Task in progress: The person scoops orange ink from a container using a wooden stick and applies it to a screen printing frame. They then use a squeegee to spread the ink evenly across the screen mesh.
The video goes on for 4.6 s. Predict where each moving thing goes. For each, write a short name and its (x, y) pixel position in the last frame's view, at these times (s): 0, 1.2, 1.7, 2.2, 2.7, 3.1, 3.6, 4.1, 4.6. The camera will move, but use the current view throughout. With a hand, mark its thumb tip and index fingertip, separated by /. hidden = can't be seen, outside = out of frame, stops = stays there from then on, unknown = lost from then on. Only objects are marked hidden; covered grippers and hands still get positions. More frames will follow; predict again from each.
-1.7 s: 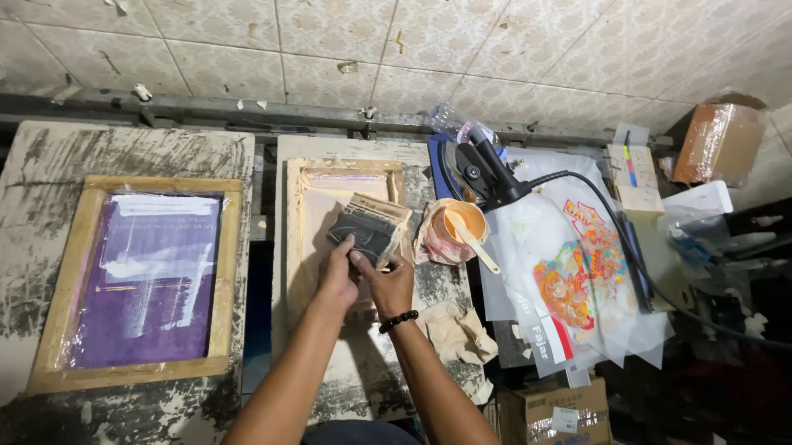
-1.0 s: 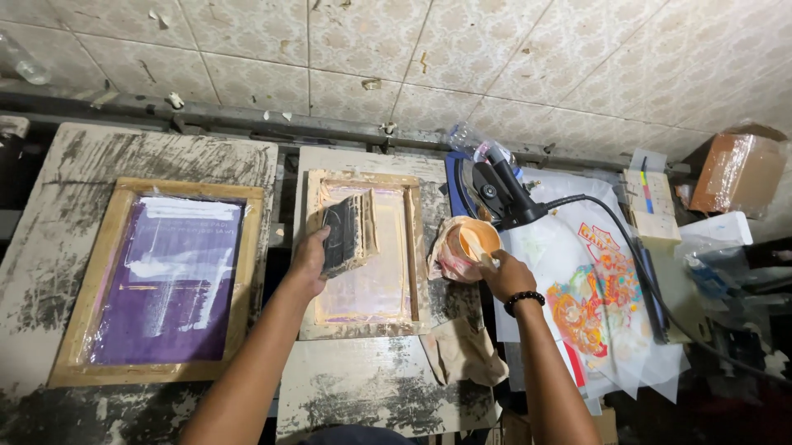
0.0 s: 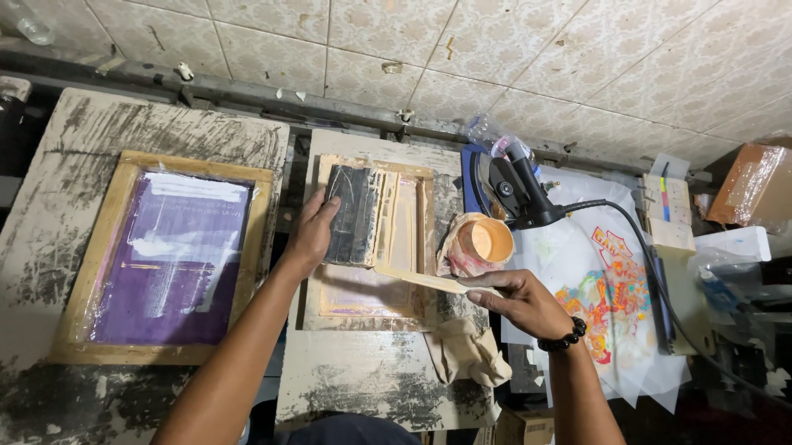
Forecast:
dark ink-stained squeegee: (359, 218) (358, 237) (345, 253) (335, 254) (331, 253) (324, 252) (355, 257) (363, 274) (342, 279)
flat wooden ink stick: (427, 281) (428, 239) (429, 214) (383, 228) (383, 231) (406, 246) (416, 298) (424, 283) (425, 240)
left hand: (338, 200)/(331, 190) (332, 217)/(324, 198) (322, 232)/(314, 217) (313, 238)/(304, 225) (309, 240)/(301, 227) (297, 247)/(297, 235) (339, 248)/(346, 245) (354, 264)/(362, 256) (330, 266)/(335, 258)
right hand: (466, 296)/(455, 286) (462, 253)/(456, 242) (446, 232)/(449, 226) (398, 258)/(398, 244) (396, 269)/(391, 248) (420, 280)/(415, 266) (456, 310)/(463, 333) (460, 297)/(461, 315) (442, 263)/(441, 260)

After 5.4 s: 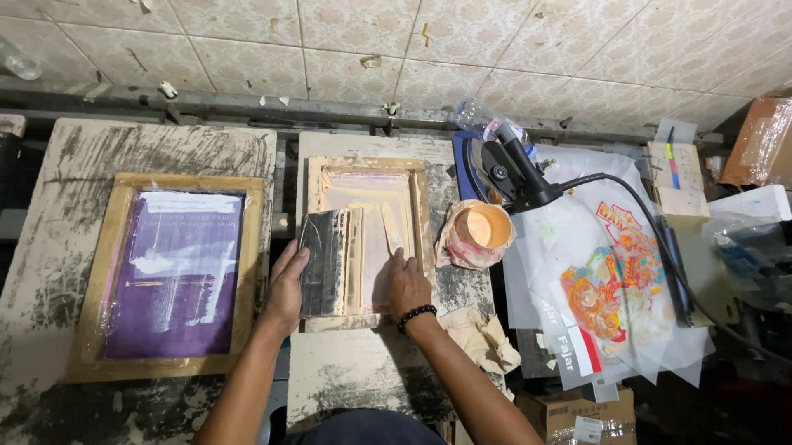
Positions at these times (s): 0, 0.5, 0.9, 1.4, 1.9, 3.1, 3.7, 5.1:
dark ink-stained squeegee: (330, 262) (328, 254) (331, 245) (342, 254) (341, 261) (331, 270) (329, 277) (292, 259)
flat wooden ink stick: (392, 235) (431, 253) (409, 298) (410, 297) (416, 285) (413, 264) (426, 220) (394, 254)
left hand: (305, 253)/(295, 243) (308, 240)/(293, 226) (306, 230)/(297, 213) (316, 239)/(312, 215) (310, 249)/(308, 223) (299, 261)/(293, 231) (299, 270)/(289, 245) (265, 252)/(251, 243)
right hand: (398, 284)/(401, 255) (469, 275)/(455, 271) (450, 297)/(438, 298) (451, 294)/(444, 296) (457, 283)/(449, 283) (456, 263)/(450, 264) (461, 235)/(457, 239) (421, 295)/(411, 266)

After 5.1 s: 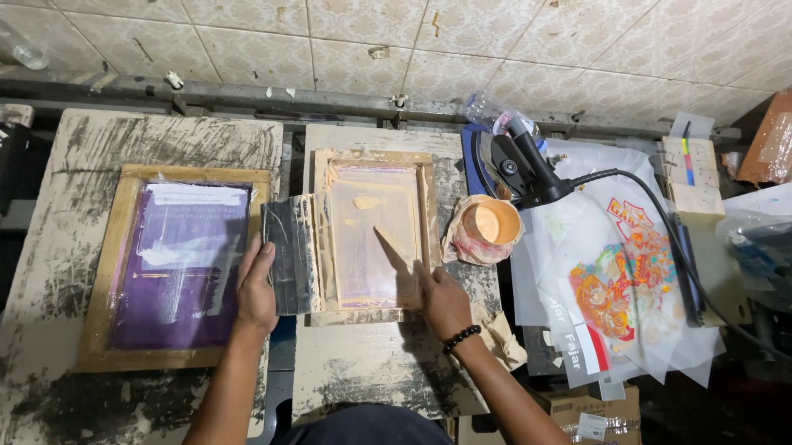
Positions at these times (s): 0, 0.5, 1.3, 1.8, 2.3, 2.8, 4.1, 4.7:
dark ink-stained squeegee: (296, 255) (315, 260) (325, 261) (329, 263) (322, 263) stops
flat wooden ink stick: (398, 251) (424, 256) (456, 226) (428, 229) (427, 222) (427, 224) (426, 246) (423, 265)
left hand: (269, 248)/(255, 238) (316, 254)/(358, 246) (323, 276)/(305, 268) (334, 286)/(312, 278) (325, 282)/(304, 276) (323, 280)/(303, 278) (322, 278)/(303, 275) (334, 278)/(305, 269)
right hand: (425, 292)/(415, 263) (454, 288)/(442, 270) (474, 265)/(475, 261) (469, 251)/(466, 257) (459, 240)/(453, 229) (458, 244)/(453, 233) (456, 265)/(450, 255) (458, 280)/(447, 267)

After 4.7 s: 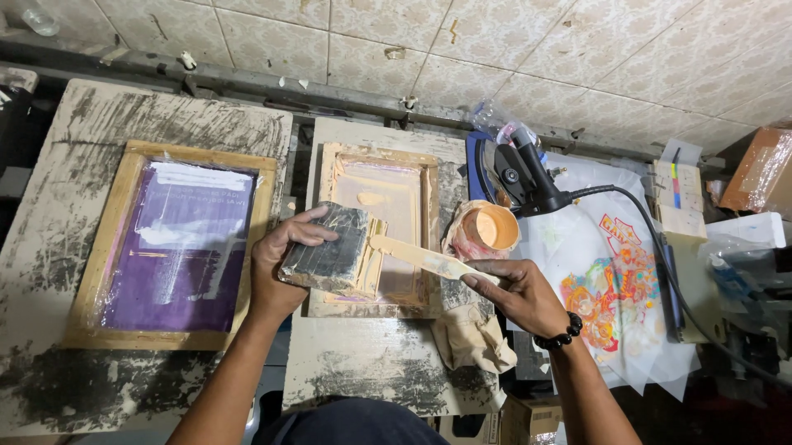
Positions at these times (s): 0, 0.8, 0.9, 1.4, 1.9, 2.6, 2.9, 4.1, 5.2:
dark ink-stained squeegee: (333, 251) (331, 251) (331, 250) (312, 245) (307, 245) (310, 245) (306, 249) (294, 247) (333, 242)
flat wooden ink stick: (431, 261) (426, 287) (426, 299) (429, 240) (400, 225) (403, 263) (418, 272) (384, 243) (499, 241)
left hand: (346, 266)/(317, 255) (345, 257)/(315, 252) (343, 256)/(315, 252) (326, 257)/(295, 248) (321, 257)/(289, 248) (324, 260)/(292, 247) (318, 265)/(286, 252) (308, 257)/(276, 253) (341, 257)/(317, 243)
right hand: (464, 277)/(454, 264) (463, 304)/(450, 291) (462, 312)/(451, 300) (451, 266)/(448, 262) (403, 273)/(406, 247) (414, 313)/(411, 293) (450, 295)/(446, 309) (403, 285)/(396, 259) (502, 256)/(514, 253)

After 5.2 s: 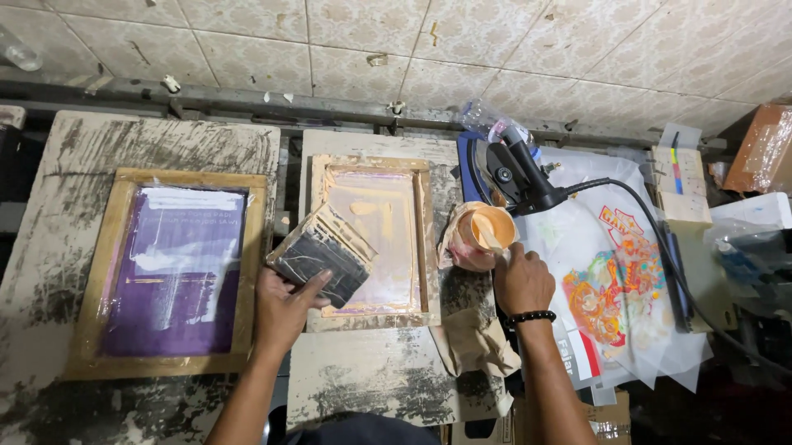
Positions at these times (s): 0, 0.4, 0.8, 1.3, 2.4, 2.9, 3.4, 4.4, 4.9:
dark ink-stained squeegee: (322, 256) (353, 274) (387, 246) (415, 204) (356, 219) (361, 217) (364, 207) (372, 210) (372, 240)
left hand: (330, 271)/(306, 259) (360, 271)/(342, 274) (371, 248)/(364, 256) (326, 256)/(312, 239) stops
right hand: (497, 256)/(510, 253) (367, 335)/(371, 282) (388, 290)/(397, 269) (417, 216)/(421, 220) (375, 220)/(375, 221) (375, 222)/(367, 213) (381, 211)/(377, 208) (390, 214)/(384, 212) (391, 242)/(387, 241)

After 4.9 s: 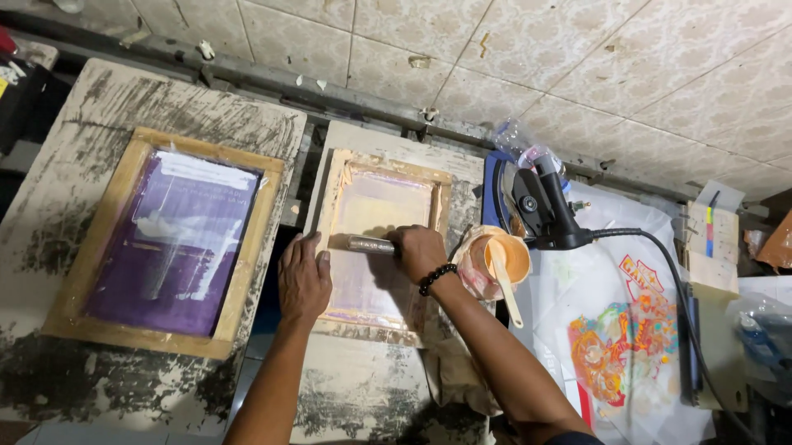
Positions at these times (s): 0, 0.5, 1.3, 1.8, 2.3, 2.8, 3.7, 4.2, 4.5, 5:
dark ink-stained squeegee: (377, 246) (377, 238) (375, 208) (381, 197) (373, 247) (376, 260) (373, 213) (380, 198) (370, 235) (373, 221)
right hand: (396, 252)/(392, 249) (393, 242)/(388, 241) (390, 217)/(391, 214) (399, 208)/(397, 198) (399, 249)/(393, 246) (400, 264)/(395, 259) (393, 219)/(388, 218) (400, 206)/(397, 201) (390, 241)/(388, 241) (388, 227)/(383, 224)

